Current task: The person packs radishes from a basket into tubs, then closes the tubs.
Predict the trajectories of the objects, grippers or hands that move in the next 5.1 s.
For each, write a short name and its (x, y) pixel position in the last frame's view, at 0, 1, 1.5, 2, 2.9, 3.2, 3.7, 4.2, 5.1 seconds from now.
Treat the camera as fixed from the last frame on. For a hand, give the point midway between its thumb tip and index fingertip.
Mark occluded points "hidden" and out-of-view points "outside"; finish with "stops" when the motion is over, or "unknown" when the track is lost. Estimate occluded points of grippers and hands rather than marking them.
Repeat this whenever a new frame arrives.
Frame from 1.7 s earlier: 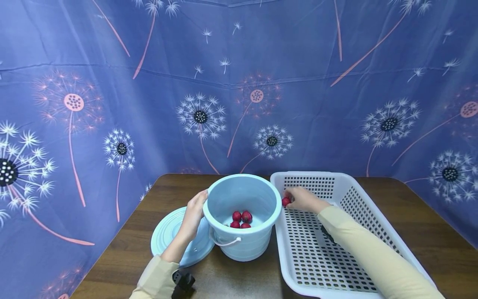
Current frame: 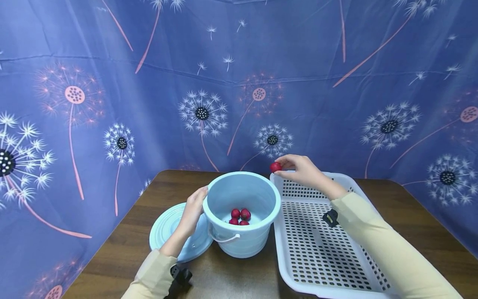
small red radish: (276, 168) (240, 180) (230, 191) (228, 196) (227, 217) stops
right hand: (280, 169) (244, 182) (234, 192) (231, 198) (230, 195) (231, 196) (233, 188) (233, 180) (202, 194)

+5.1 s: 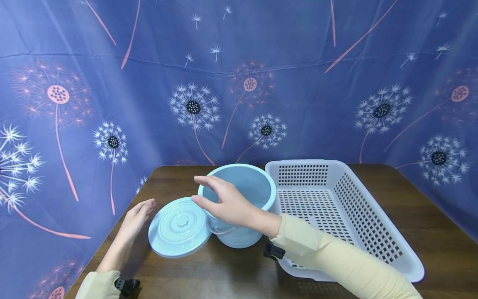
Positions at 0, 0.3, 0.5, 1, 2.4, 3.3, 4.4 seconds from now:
light blue round lid: (181, 227) (181, 227) (181, 227) (181, 227) (171, 229) (156, 217) (150, 192)
left hand: (153, 202) (155, 207) (155, 210) (156, 213) (149, 218) (125, 212) (110, 187)
right hand: (196, 189) (185, 206) (179, 220) (187, 237) (190, 232) (180, 218) (180, 194)

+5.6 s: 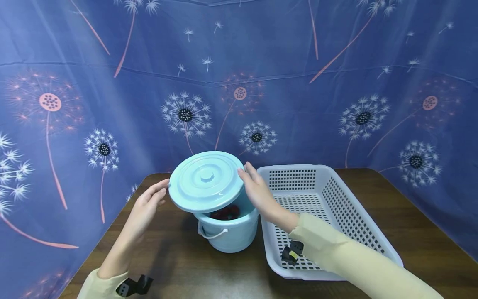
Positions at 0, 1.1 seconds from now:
light blue round lid: (207, 181) (227, 196)
left hand: (169, 184) (192, 199)
right hand: (247, 165) (270, 182)

